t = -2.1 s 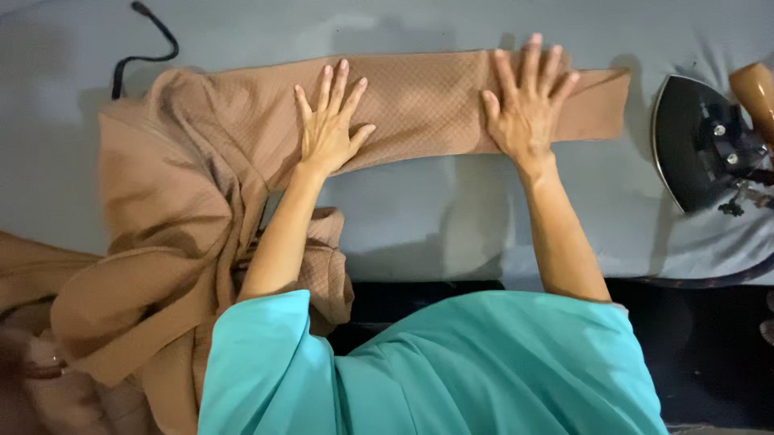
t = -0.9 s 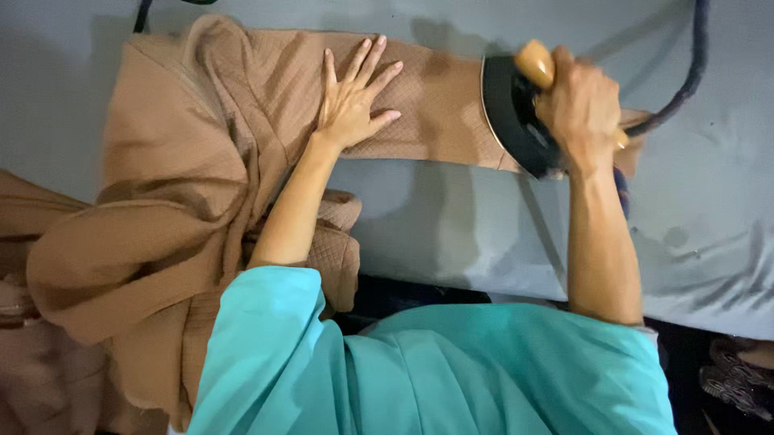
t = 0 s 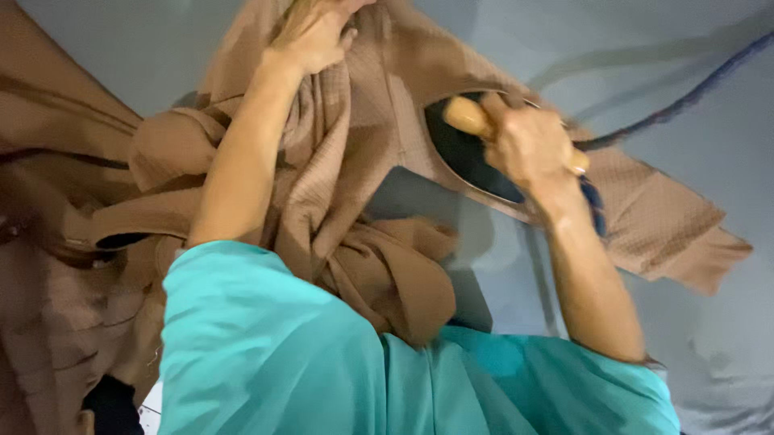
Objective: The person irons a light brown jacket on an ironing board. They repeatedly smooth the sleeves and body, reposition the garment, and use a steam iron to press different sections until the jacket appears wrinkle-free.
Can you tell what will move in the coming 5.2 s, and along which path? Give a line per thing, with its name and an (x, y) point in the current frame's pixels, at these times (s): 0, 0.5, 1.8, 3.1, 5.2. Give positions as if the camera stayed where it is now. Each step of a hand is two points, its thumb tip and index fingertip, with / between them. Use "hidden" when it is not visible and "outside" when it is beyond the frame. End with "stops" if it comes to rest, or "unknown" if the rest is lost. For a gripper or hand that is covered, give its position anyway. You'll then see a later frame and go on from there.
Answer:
light brown quilted jacket: (351, 157) (331, 200) (341, 167) (319, 151) hidden
black steam iron with wooden handle: (498, 151) (418, 45) (467, 197) (656, 275) outside
left hand: (350, 31)/outside (376, 170)/(379, 114) (324, 131)/(327, 118) (275, 153)/(275, 140) unknown
right hand: (502, 132)/(494, 112) (425, 3)/outside (478, 177)/(475, 150) (654, 266)/(660, 268) (333, 279)/(334, 260)

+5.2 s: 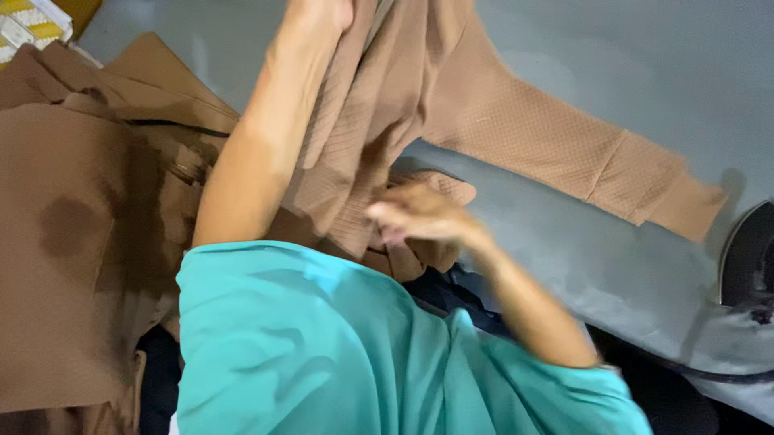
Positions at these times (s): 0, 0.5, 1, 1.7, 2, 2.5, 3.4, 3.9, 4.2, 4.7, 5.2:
light brown quilted jacket: hidden (395, 117) (432, 179) (422, 184) (407, 158) (376, 108) (336, 118) (337, 120) (356, 144) (363, 149) (348, 144)
black steam iron with wooden handle: (750, 263) (750, 263) (750, 263) (750, 263) (750, 263) (750, 263) (750, 263) (750, 263) (750, 263) (750, 263) (759, 280)
right hand: (376, 211)/(373, 215) (460, 188)/(458, 159) (688, 139)/(688, 138) (729, 340)/(735, 338) (685, 343)/(683, 349) (650, 228)/(678, 237) (657, 259)/(658, 264) (691, 241)/(698, 222) (662, 269)/(663, 252) (540, 223)/(560, 204) (743, 263)/(764, 254)

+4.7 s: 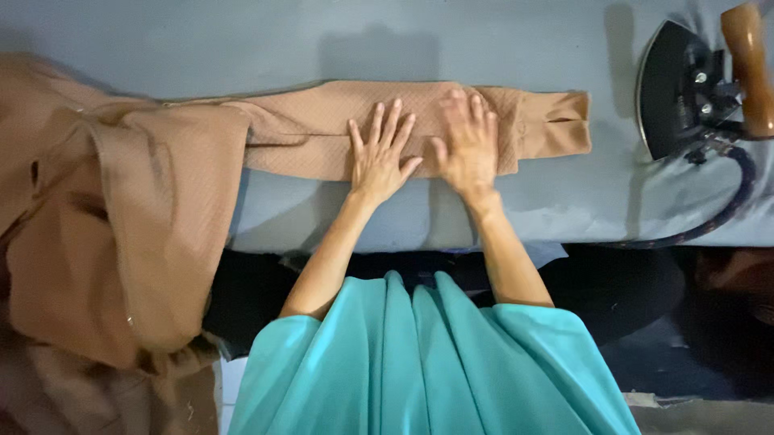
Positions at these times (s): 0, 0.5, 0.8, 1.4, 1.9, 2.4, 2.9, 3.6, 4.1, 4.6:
light brown quilted jacket: (200, 175) (184, 177) (184, 177) (180, 181) (162, 183) (162, 183) (162, 183) (157, 81) (192, 173) (190, 152)
black steam iron with wooden handle: (699, 91) (676, 86) (638, 80) (453, 130) (278, 120) (370, 134) (690, 124) (707, 124) (687, 122) (639, 92)
left hand: (415, 155)/(409, 115) (423, 157)/(411, 108) (428, 154)/(417, 105) (288, 147)/(250, 87) (286, 214)/(259, 177) (285, 243)/(268, 213) (245, 160)/(214, 121) (138, 80)/(149, 55) (274, 185)/(250, 160) (248, 129)/(218, 92)
right hand: (444, 136)/(452, 105) (666, 65)/(685, 42) (650, 93)/(668, 72) (470, 123)/(454, 108) (308, 100)/(290, 81) (377, 97)/(363, 75) (683, 93)/(702, 43) (647, 33)/(648, 33) (689, 89)/(717, 64) (672, 69)/(681, 60)

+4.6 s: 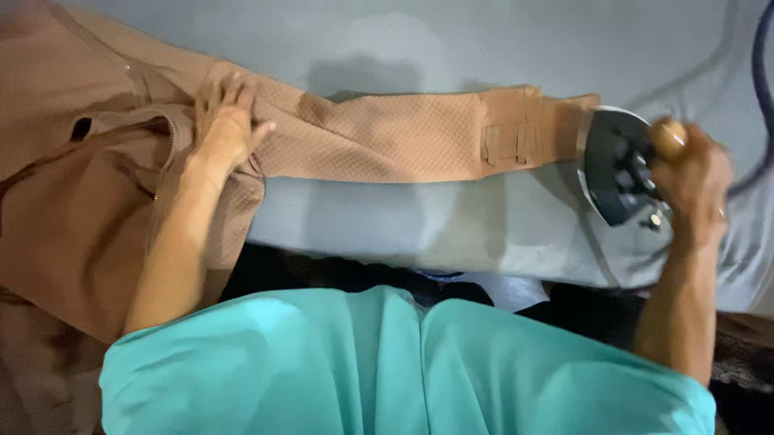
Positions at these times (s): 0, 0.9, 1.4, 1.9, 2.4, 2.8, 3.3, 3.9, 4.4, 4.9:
light brown quilted jacket: (206, 139) (216, 158) (228, 160) (225, 166) (206, 170) (217, 162) (182, 197) (236, 157) (243, 156) (237, 168)
black steam iron with wooden handle: (631, 163) (469, 130) (288, 103) (546, 137) (724, 175) stops
left hand: (273, 128)/(251, 88) (242, 146)/(222, 136) (229, 161)/(221, 178) (197, 175)/(189, 194) (193, 132)/(187, 114) (172, 97)/(172, 81) outside (163, 96)/(171, 107) (178, 98)/(184, 79) (375, 161)/(366, 119)
right hand: (656, 150)/(664, 145) (475, 121)/(469, 107) (328, 106)/(318, 98) (549, 124)/(553, 100) (637, 134)/(655, 120) (645, 114)/(651, 100) (713, 181)/(713, 171) (626, 171)/(628, 158) (638, 172)/(634, 160) (496, 151)/(500, 127)

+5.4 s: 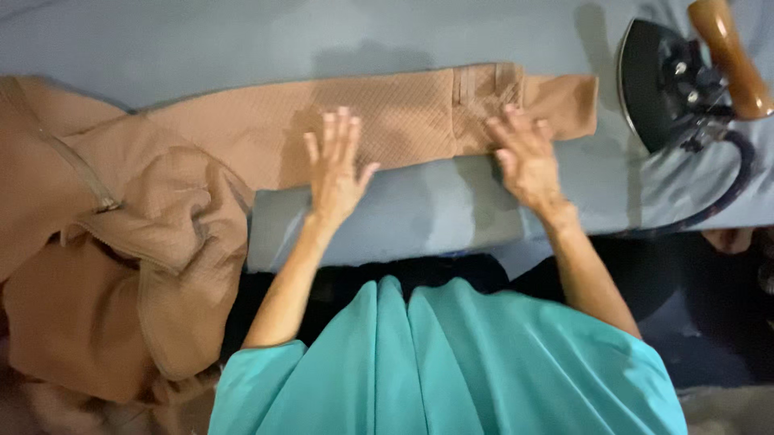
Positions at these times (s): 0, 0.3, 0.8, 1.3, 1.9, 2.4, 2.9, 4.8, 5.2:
light brown quilted jacket: (193, 199) (193, 199) (193, 199) (193, 199) (180, 189) (184, 187) (182, 187) hidden (204, 183)
black steam iron with wooden handle: (675, 85) (675, 85) (660, 53) (441, 84) (380, 143) (222, 132) (194, 129) (175, 126) (284, 180)
left hand: (381, 163)/(357, 116) (504, 130)/(494, 75) (361, 133)/(352, 93) (313, 138)/(277, 94) (270, 103)/(254, 93) (187, 137)/(159, 98) (152, 128)/(104, 103) unknown
right hand: (507, 142)/(502, 113) (683, 67)/(722, 24) (701, 58)/(711, 44) (486, 48)/(477, 35) (436, 123)/(422, 111) (270, 102)/(253, 90) (267, 100)/(253, 93) (204, 85)/(186, 69) (320, 179)/(305, 170)

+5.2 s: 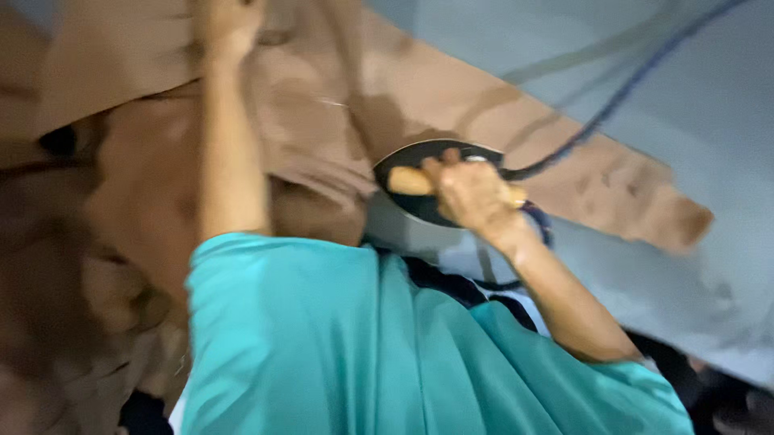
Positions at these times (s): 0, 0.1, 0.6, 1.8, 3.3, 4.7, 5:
light brown quilted jacket: (308, 121) (303, 123) (299, 119) (312, 200) (771, 87) (391, 67) (383, 63)
black steam iron with wooden handle: (441, 181) (455, 202) (663, 222) (716, 245) (716, 245) hidden (697, 231)
left hand: (249, 0)/outside outside (235, 16)/outside (172, 182)/(136, 181) unknown
right hand: (446, 186)/(438, 171) (457, 200)/(450, 183) (686, 215)/(700, 196) (642, 268)/(659, 267) outside unknown

